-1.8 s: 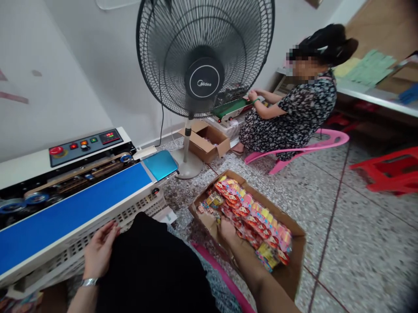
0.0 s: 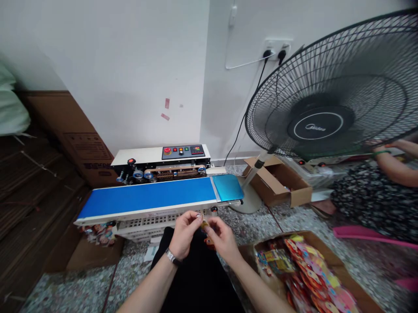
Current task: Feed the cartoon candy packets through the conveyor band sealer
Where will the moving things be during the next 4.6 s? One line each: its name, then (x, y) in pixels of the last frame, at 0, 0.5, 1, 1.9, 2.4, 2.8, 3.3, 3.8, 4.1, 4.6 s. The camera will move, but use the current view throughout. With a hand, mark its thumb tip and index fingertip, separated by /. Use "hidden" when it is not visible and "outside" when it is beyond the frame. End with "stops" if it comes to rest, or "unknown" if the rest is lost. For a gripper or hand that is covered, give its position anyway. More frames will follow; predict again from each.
single cartoon candy packet: (207, 231) (202, 224) (217, 184) (175, 186) (175, 186) hidden hidden hidden hidden hidden
bunch of cartoon candy packets: (274, 262) (274, 262) (274, 262) (274, 262) (271, 257) (269, 253) (265, 247) (204, 223) (196, 216) (192, 213)
left hand: (203, 218)/(201, 218) (192, 206)/(195, 207) (181, 228)/(182, 225) (183, 232)/(183, 227) (184, 231)/(183, 227) (184, 232)/(183, 227) (223, 236)/(218, 216) (200, 211)/(202, 206) (196, 208)/(195, 201) (192, 205)/(190, 199)
right hand: (206, 226)/(205, 225) (206, 219)/(207, 219) (219, 180)/(220, 181) (231, 228)/(228, 220) unknown

